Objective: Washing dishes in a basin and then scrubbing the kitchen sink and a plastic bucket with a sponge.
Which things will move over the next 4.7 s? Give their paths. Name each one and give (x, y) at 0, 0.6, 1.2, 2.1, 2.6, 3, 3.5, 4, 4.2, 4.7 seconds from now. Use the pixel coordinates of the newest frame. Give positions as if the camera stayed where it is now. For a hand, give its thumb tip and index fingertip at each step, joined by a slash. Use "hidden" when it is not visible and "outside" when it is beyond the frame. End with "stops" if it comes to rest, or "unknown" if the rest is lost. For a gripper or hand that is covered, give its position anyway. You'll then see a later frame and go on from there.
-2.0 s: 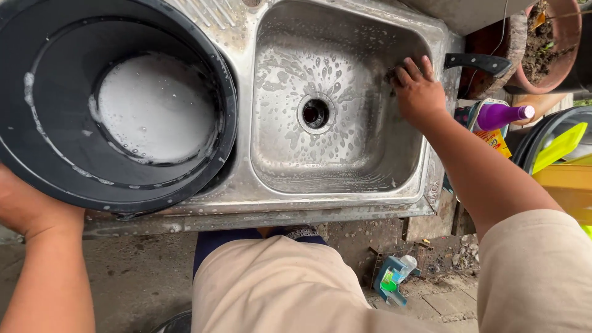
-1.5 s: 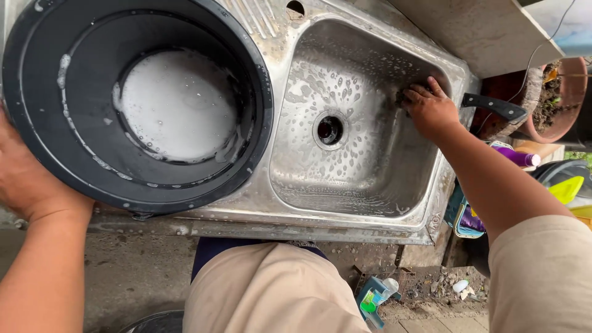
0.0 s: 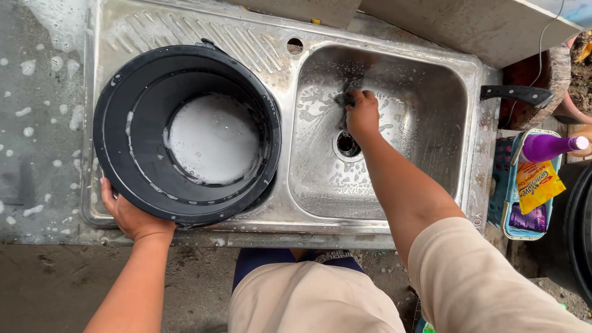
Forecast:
black plastic bucket: (188, 136) (206, 132) (205, 126) (206, 130) (210, 128) (207, 132) (204, 132) (206, 132) (208, 131) (200, 127)
grey steel wool scrubber: (346, 99) (302, 134) (308, 176) (196, 125) (167, 118) (298, 137) (290, 102) (288, 67) (289, 191) (257, 210)
left hand: (114, 186)/(125, 162) (177, 177)/(164, 167) (176, 174)/(162, 165) (166, 174)/(155, 166) (170, 174)/(160, 165) (187, 182)/(171, 176) (184, 176)/(169, 168) (189, 179)/(170, 167) (185, 175)/(173, 166) (166, 171)/(163, 159)
right hand: (345, 111)/(343, 96) (295, 142)/(296, 128) (303, 164)/(302, 154) (209, 139)/(194, 109) (186, 137)/(172, 114) (299, 149)/(308, 118) (286, 111)/(286, 91) (292, 81)/(289, 61) (293, 201)/(285, 185) (268, 227)/(247, 210)

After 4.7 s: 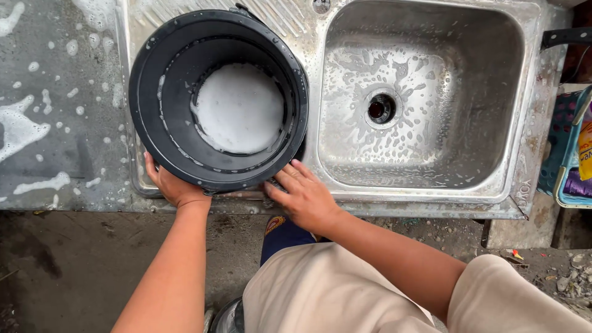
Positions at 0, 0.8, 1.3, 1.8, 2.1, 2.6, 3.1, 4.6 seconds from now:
black plastic bucket: (220, 102) (212, 100) (217, 97) (220, 103) (224, 101) (228, 97) (231, 94) outside
grey steel wool scrubber: (280, 185) (328, 54) (353, 54) (440, 68) (337, 67) (334, 146) (395, 56) (42, 63)
left hand: (190, 147)/(187, 134) (161, 158)/(150, 149) (163, 156)/(157, 145) (162, 155)/(156, 142) (192, 147)/(189, 134) (206, 143)/(198, 137) (205, 141)/(196, 133) outside
right hand: (291, 202)/(270, 184) (325, 62)/(324, 57) (352, 70)/(346, 59) (436, 75)/(438, 64) (334, 77)/(333, 62) (338, 145)/(333, 127) (393, 68)/(402, 51) (66, 83)/(22, 35)

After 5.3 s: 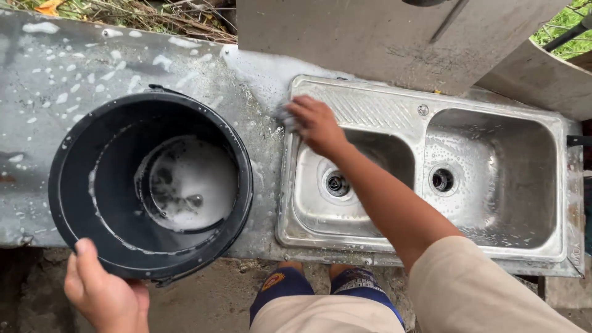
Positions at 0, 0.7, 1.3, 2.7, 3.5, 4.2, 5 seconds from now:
black plastic bucket: (154, 185) (179, 182) (177, 186) (177, 186) (177, 186) (177, 186) (206, 176)
grey steel wool scrubber: (289, 118) (292, 201) (382, 229) (412, 197) (383, 119) (337, 106) (375, 109)
left hand: (83, 243)/(98, 223) (282, 214)/(277, 200) (308, 207)/(290, 187) (304, 201)/(285, 178) (306, 197)/(287, 174) (306, 196)/(287, 172) (251, 263)/(258, 257)
right hand: (307, 115)/(302, 100) (293, 202)/(284, 189) (380, 235)/(377, 223) (411, 208)/(414, 193) (393, 126)/(395, 112) (340, 117)/(338, 103) (246, 231)/(275, 226)

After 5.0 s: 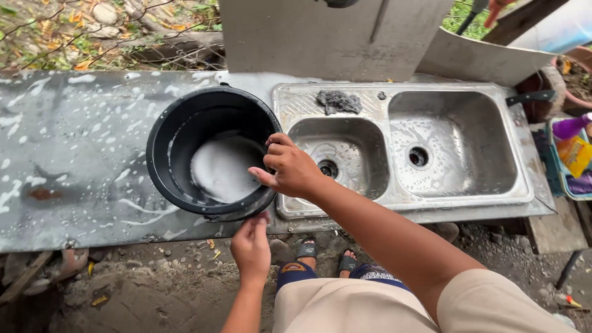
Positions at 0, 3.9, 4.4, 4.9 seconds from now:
black plastic bucket: (216, 153) (336, 147) (337, 148) (340, 153)
left hand: (260, 218)/(265, 215) (328, 178)/(314, 174) (332, 180)/(318, 176) (329, 184)/(315, 177)

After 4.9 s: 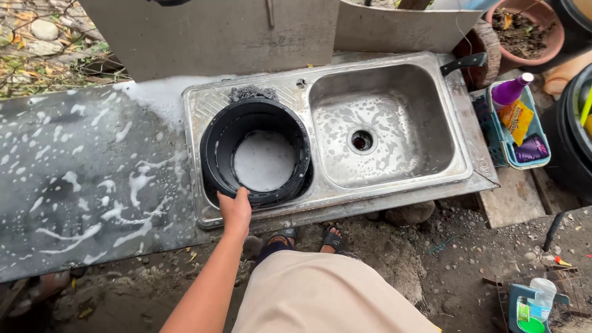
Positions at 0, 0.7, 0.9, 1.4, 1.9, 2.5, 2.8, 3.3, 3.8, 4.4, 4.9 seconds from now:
black plastic bucket: (256, 154) (240, 157) (245, 160) (250, 165) (247, 169) (241, 169) (250, 157) stops
grey steel wool scrubber: (253, 93) (242, 91) (255, 75) (257, 169) (287, 114) (310, 115) (330, 180) (320, 109) (322, 141) (334, 113) (347, 115)
left hand: (240, 189)/(228, 182) (201, 191)/(198, 183) (206, 186)/(203, 181) (216, 180)/(209, 181) (207, 191)/(205, 188) (211, 191)/(200, 192) (294, 163)/(285, 151) (342, 141)/(327, 124) (328, 139)/(314, 118) (327, 134)/(313, 114) (326, 135)/(312, 114)

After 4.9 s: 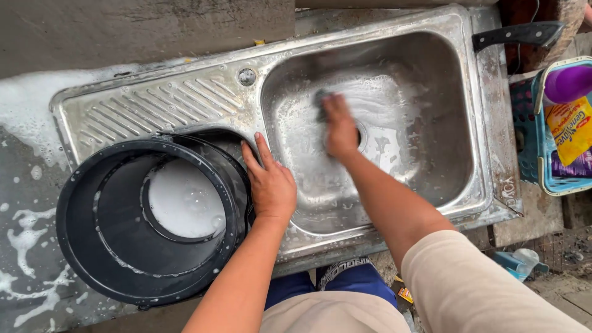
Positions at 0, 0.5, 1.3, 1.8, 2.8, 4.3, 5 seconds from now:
grey steel wool scrubber: (326, 103) (392, 119) (329, 140) (324, 142) (355, 131) (378, 140) (295, 186)
left hand: (277, 166)/(254, 136) (278, 163)/(254, 133) (275, 163)/(253, 134) (273, 163)/(253, 131) (271, 160)/(249, 128) (269, 158)/(245, 127) (269, 157)/(245, 125)
right hand: (338, 128)/(330, 103) (392, 130)/(384, 123) (336, 141)/(331, 138) (326, 143)/(328, 137) (360, 136)/(348, 138) (385, 151)/(371, 142) (305, 190)/(295, 189)

